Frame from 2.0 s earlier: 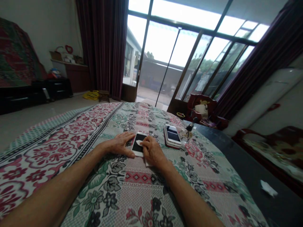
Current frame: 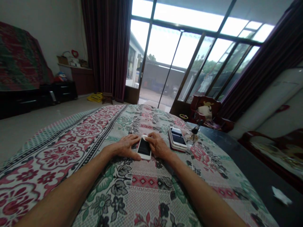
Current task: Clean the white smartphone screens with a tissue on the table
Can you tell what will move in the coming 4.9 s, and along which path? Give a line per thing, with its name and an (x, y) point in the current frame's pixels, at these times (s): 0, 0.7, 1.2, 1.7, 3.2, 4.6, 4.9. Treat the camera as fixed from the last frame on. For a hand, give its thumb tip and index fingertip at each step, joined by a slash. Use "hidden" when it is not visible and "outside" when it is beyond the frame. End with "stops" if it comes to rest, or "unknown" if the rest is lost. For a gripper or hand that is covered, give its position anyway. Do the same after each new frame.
folded white tissue: (144, 137) (140, 144) (140, 137) (140, 154) (147, 153) (142, 137) (143, 135)
right hand: (150, 142)/(144, 141) (146, 148)/(139, 148) (145, 141)/(140, 141) (147, 161)/(138, 160) (155, 156)/(146, 155) (146, 141)/(141, 139) (147, 138)/(143, 136)

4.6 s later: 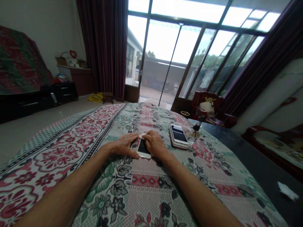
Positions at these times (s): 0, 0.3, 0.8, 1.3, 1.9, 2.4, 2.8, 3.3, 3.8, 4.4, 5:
folded white tissue: (142, 136) (143, 133) (143, 133) (152, 135) (148, 134) (152, 134) (152, 137) (149, 149) (151, 136) (150, 147) (148, 153)
left hand: (137, 158)/(141, 136) (137, 158)/(140, 136) (137, 158)/(141, 137) (136, 158)/(142, 138) (136, 158)/(140, 137) (136, 158)/(141, 137) (137, 158)/(141, 138) (137, 158)/(141, 137) (137, 158)/(142, 138) (139, 157)/(142, 140) (138, 155)/(140, 144)
right hand: (146, 140)/(141, 138) (147, 136)/(143, 134) (148, 138)/(143, 135) (155, 137)/(150, 137) (153, 137)/(147, 136) (156, 137)/(151, 136) (155, 141)/(152, 142) (155, 152)/(148, 151) (155, 140)/(150, 141) (154, 152)/(149, 150) (153, 158)/(147, 154)

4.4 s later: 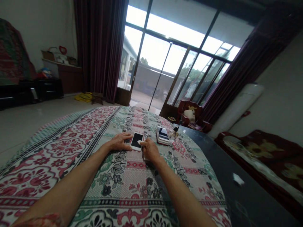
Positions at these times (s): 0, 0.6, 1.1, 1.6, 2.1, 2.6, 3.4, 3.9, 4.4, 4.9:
folded white tissue: (140, 143) (139, 146) (138, 148) (133, 147) (139, 147) (133, 147) (141, 146) (139, 145) (141, 144) (138, 138)
left hand: (132, 150)/(134, 138) (131, 148)/(132, 140) (128, 148)/(132, 140) (128, 148)/(132, 141) (129, 149)/(133, 141) (127, 146)/(132, 141) (126, 146)/(133, 141) (127, 145)/(136, 141) (133, 148)/(136, 140) (133, 148)/(137, 144)
right hand: (144, 146)/(139, 145) (142, 150)/(138, 148) (141, 151)/(137, 150) (135, 150)/(131, 149) (142, 149)/(137, 149) (138, 148)/(133, 149) (145, 146)/(141, 147) (143, 147)/(139, 147) (143, 147)/(139, 146) (141, 140)/(136, 140)

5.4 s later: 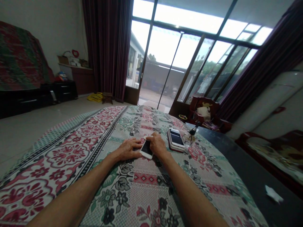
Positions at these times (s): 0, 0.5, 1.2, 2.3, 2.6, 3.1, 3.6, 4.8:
folded white tissue: (147, 137) (145, 146) (143, 144) (154, 136) (149, 136) (151, 136) (143, 149) (153, 139)
left hand: (142, 155)/(146, 150) (142, 155)/(145, 150) (141, 156)/(143, 144) (142, 155)/(145, 145) (142, 155)/(145, 145) (140, 155)/(144, 144) stops
right hand: (151, 141)/(145, 140) (149, 149)/(144, 148) (149, 147)/(143, 147) (157, 139)/(153, 139) (153, 139)/(148, 139) (154, 138)/(149, 138) (150, 152)/(145, 152) (158, 143)/(153, 143)

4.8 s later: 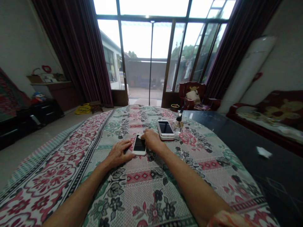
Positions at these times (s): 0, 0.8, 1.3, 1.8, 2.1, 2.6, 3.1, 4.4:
folded white tissue: (141, 136) (140, 133) (136, 147) (144, 136) (144, 133) (143, 143) (144, 152) (142, 140)
right hand: (147, 139)/(143, 140) (144, 136)/(140, 136) (140, 153)/(138, 153) (147, 140)/(142, 140) (146, 137)/(143, 137) (148, 146)/(141, 144) (148, 155)/(142, 152) (145, 142)/(141, 142)

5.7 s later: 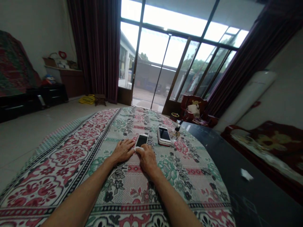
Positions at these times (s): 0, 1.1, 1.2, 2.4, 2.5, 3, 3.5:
white smartphone: (142, 141) (139, 145) (140, 145) (137, 146) (139, 145) (141, 143) (137, 146)
folded white tissue: (137, 149) (147, 141) (148, 141) (142, 140) (148, 139) (134, 142) (139, 141)
right hand: (140, 152)/(136, 151) (151, 144)/(147, 144) (150, 144)/(147, 143) (143, 143)/(140, 143) (149, 141)/(146, 141) (134, 148)/(132, 145) (140, 146)/(138, 144)

